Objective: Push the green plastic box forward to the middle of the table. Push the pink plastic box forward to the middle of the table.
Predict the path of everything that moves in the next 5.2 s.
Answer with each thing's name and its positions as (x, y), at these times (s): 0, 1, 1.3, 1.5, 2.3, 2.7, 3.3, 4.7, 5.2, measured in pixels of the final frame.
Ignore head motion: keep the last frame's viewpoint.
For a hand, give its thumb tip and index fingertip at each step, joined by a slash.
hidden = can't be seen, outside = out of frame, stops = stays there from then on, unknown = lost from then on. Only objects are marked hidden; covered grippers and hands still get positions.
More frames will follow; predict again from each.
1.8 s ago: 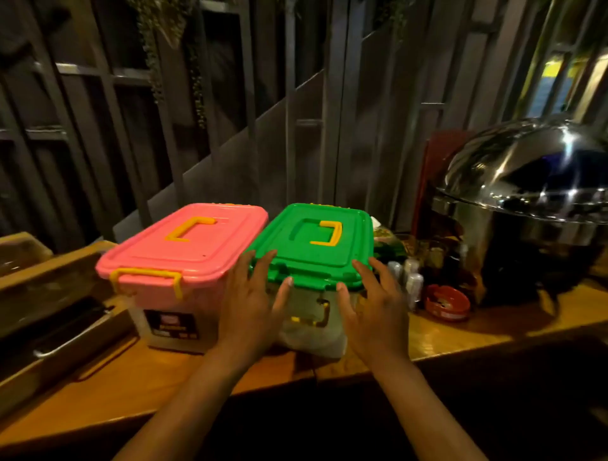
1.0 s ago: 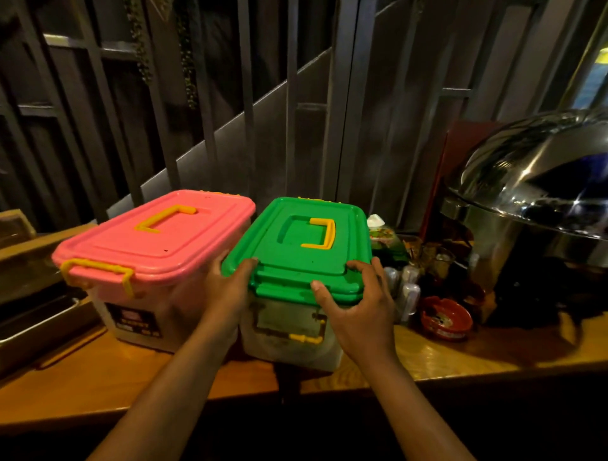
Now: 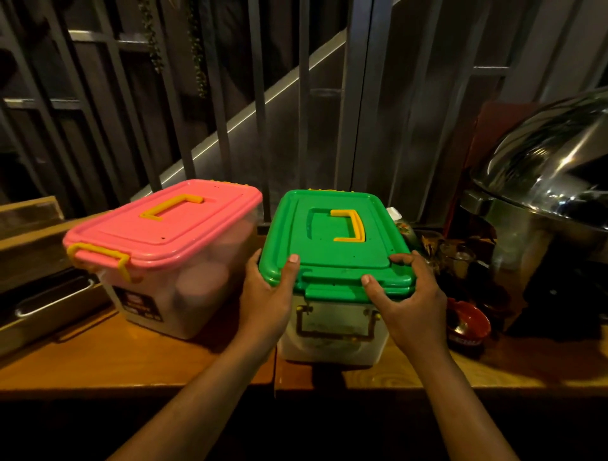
green-lidded plastic box: (334, 268) (336, 248) (334, 236) (333, 230) (332, 224) (337, 227) stops
pink-lidded plastic box: (169, 251) (169, 251) (169, 251) (169, 251) (169, 251) (169, 251) (180, 250) (221, 253) (231, 232)
left hand: (293, 257)/(273, 248) (350, 270)/(318, 233) (348, 249)/(317, 216) (347, 239)/(317, 210) (334, 231)/(312, 203) (217, 251)/(215, 240) (91, 245)/(96, 224) (183, 277)/(167, 227) (202, 239)/(189, 208)
right hand: (362, 279)/(388, 258) (359, 280)/(372, 237) (355, 259)/(367, 222) (354, 250)/(364, 215) (354, 238)/(362, 208) (287, 257)/(289, 232) (106, 275)/(139, 242) (197, 279)/(219, 237) (222, 236)/(236, 211)

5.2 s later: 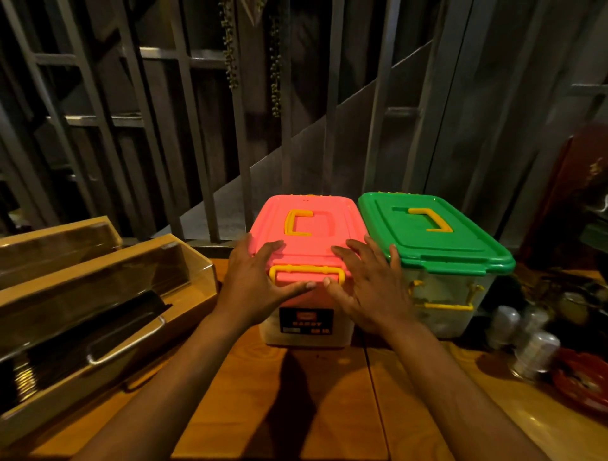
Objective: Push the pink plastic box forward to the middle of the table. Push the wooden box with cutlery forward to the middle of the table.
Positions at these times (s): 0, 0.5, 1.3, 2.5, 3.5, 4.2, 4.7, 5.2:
pink-lidded plastic box: (308, 263) (308, 253) (319, 256) stops
wooden cutlery box with black chopsticks: (95, 328) (95, 328) (95, 328) (118, 314) (174, 315) (207, 280) (211, 275) (211, 273)
left hand: (310, 283)/(279, 240) (309, 266)/(281, 229) (96, 377)/(96, 360) outside (100, 368)/(92, 312) (159, 314)/(142, 275) (164, 305)/(148, 269) (151, 312)/(144, 275)
right hand: (329, 278)/(334, 246) (322, 262)/(337, 234) (188, 357)/(185, 330) outside (127, 381)/(142, 337) (178, 325)/(186, 290) (183, 315)/(191, 283) (184, 314)/(194, 277)

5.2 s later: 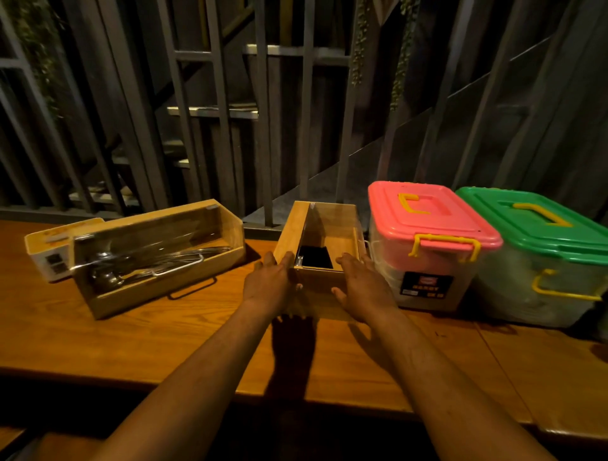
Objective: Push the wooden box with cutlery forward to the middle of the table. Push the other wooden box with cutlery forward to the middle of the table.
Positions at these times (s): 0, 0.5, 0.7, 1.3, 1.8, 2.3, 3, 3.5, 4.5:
wooden cutlery box with metal spoons: (157, 257) (157, 257) (157, 257) (160, 252) (150, 257) (166, 259) (213, 265) (225, 260) (236, 249)
left hand: (301, 283)/(290, 251) (204, 294)/(199, 276) (137, 293)/(137, 272) (37, 274)/(44, 247) (77, 274)/(71, 241) (107, 291)/(97, 253) (171, 296)/(155, 258) (187, 288)/(175, 252) (198, 274)/(188, 240)
right hand: (334, 286)/(338, 255) (256, 298)/(257, 273) (194, 294)/(198, 272) (50, 280)/(77, 244) (104, 290)/(111, 257) (128, 300)/(147, 266) (200, 301)/(211, 269) (211, 294)/(226, 264) (221, 278)/(236, 245)

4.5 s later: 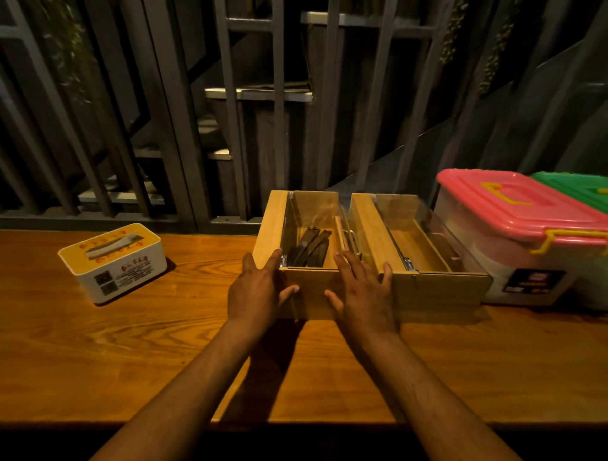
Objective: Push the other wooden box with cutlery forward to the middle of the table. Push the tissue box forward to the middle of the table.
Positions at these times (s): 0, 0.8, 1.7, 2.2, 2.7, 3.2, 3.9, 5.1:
white and yellow tissue box: (115, 262) (115, 262) (110, 258) (150, 276) (177, 282) (197, 264) (228, 233) (220, 250)
left hand: (296, 286)/(276, 248) (102, 340)/(82, 304) (51, 267)/(54, 240) (105, 272)/(120, 252) (139, 285)/(146, 268) (166, 276)/(175, 256) (212, 245)/(222, 231) (236, 206)/(234, 177)
right hand: (325, 290)/(339, 251) (169, 330)/(184, 288) (69, 281)/(84, 257) (98, 307)/(115, 281) (160, 302)/(179, 280) (171, 284)/(192, 263) (244, 242)/(247, 232) (256, 191)/(270, 171)

